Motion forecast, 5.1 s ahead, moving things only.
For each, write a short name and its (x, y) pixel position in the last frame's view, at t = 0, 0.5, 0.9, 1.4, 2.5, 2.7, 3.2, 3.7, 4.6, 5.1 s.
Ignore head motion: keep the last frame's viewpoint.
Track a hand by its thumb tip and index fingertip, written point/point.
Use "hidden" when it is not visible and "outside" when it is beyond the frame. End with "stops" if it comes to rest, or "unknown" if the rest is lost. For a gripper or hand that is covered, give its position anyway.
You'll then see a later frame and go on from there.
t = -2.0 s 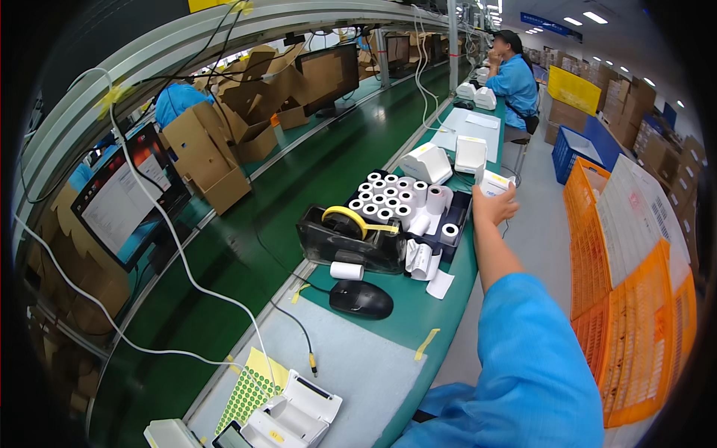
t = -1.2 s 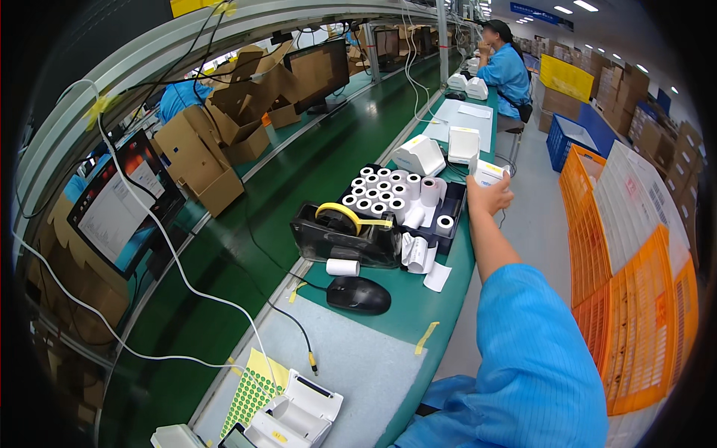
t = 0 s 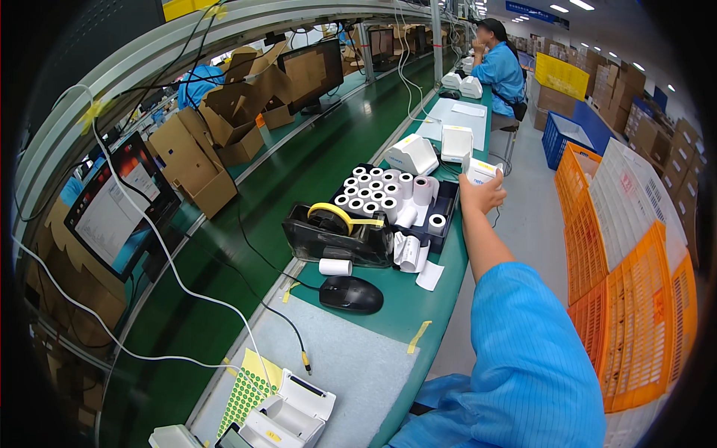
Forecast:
white mini printer with yellow sticker: (480, 172) (480, 172) (482, 174) (484, 176) outside outside hidden hidden hidden hidden
white paper roll: hidden hidden hidden hidden hidden hidden hidden hidden (286, 418) (294, 394)

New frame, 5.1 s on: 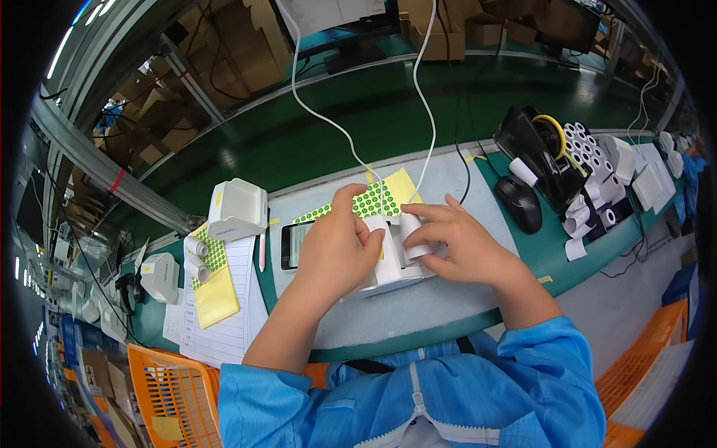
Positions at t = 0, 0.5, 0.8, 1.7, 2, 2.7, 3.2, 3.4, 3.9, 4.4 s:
white mini printer with yellow sticker: (383, 260) (382, 257) (384, 257) (385, 254) (385, 255) (378, 255) (327, 220) (338, 231) (330, 248) (341, 259)
white cable with yellow-taped plug: (419, 90) (419, 90) (419, 90) (419, 90) (419, 90) (419, 90) (436, 105) (423, 107) (412, 90) (409, 84)
left hand: (378, 237)/(361, 195) (389, 244)/(362, 204) (385, 254)/(375, 215) (384, 261)/(382, 235) (385, 262)/(382, 237) (371, 294)/(343, 217) (275, 221)/(309, 192) (284, 229)/(318, 200) (290, 243)/(328, 212) (295, 242)/(331, 217)
right hand: (422, 262)/(408, 243) (411, 265)/(402, 241) (415, 268)/(404, 241) (418, 285)/(402, 237) (413, 299)/(399, 249) (416, 221)/(407, 212) (404, 251)/(408, 242) (381, 260)/(385, 253) (356, 273)/(362, 259) (425, 255)/(426, 239)

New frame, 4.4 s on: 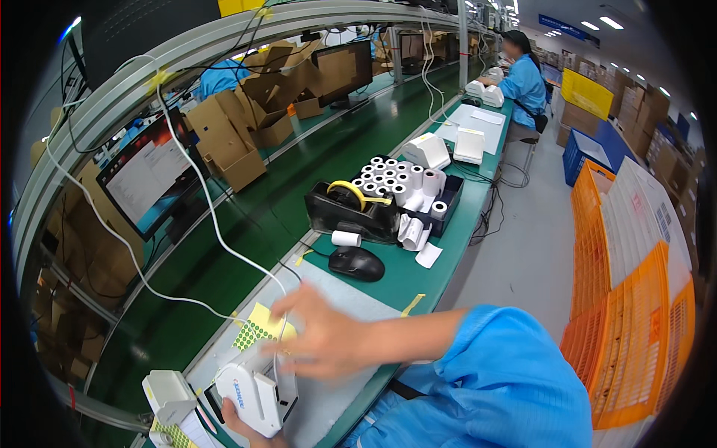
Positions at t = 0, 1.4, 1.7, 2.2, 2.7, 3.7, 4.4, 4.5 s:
white mini printer with yellow sticker: (258, 392) (260, 377) (257, 385) (281, 363) (301, 332) (271, 331) stops
black cable with yellow-taped plug: (294, 272) (241, 291) (227, 301) (254, 285) stops
left hand: (219, 398)/(231, 366) (221, 401)/(234, 361) (221, 404)/(233, 362) (288, 386)/(239, 358) (318, 367)/(269, 320) outside outside outside
right hand: (297, 357)/(287, 347) (262, 376)/(260, 370) (268, 398)/(261, 393) (328, 287)/(318, 264) (362, 282)/(349, 253) (369, 277)/(358, 249) stops

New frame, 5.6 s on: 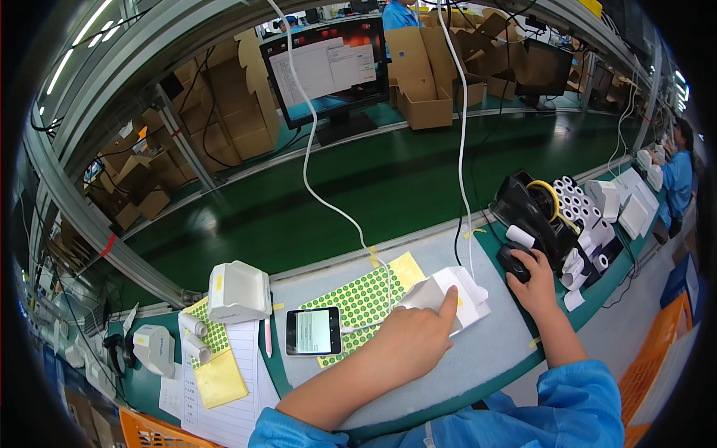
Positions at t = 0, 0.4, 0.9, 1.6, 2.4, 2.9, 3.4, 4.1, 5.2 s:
white mini printer with yellow sticker: (448, 300) (448, 300) (448, 300) (448, 300) (448, 300) (454, 304) (455, 302) (464, 330) (465, 324)

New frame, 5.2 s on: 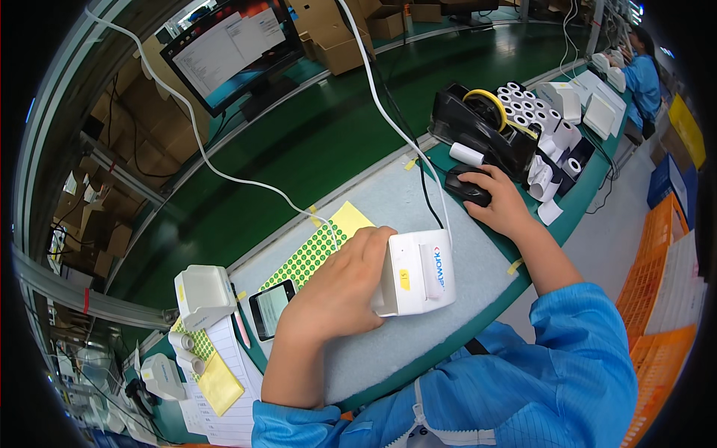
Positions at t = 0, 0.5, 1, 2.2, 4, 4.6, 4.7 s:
white mini printer with yellow sticker: (412, 273) (412, 259) (417, 248) stops
left hand: (379, 305)/(394, 240) (394, 308)/(379, 234) (402, 303)/(377, 227) stops

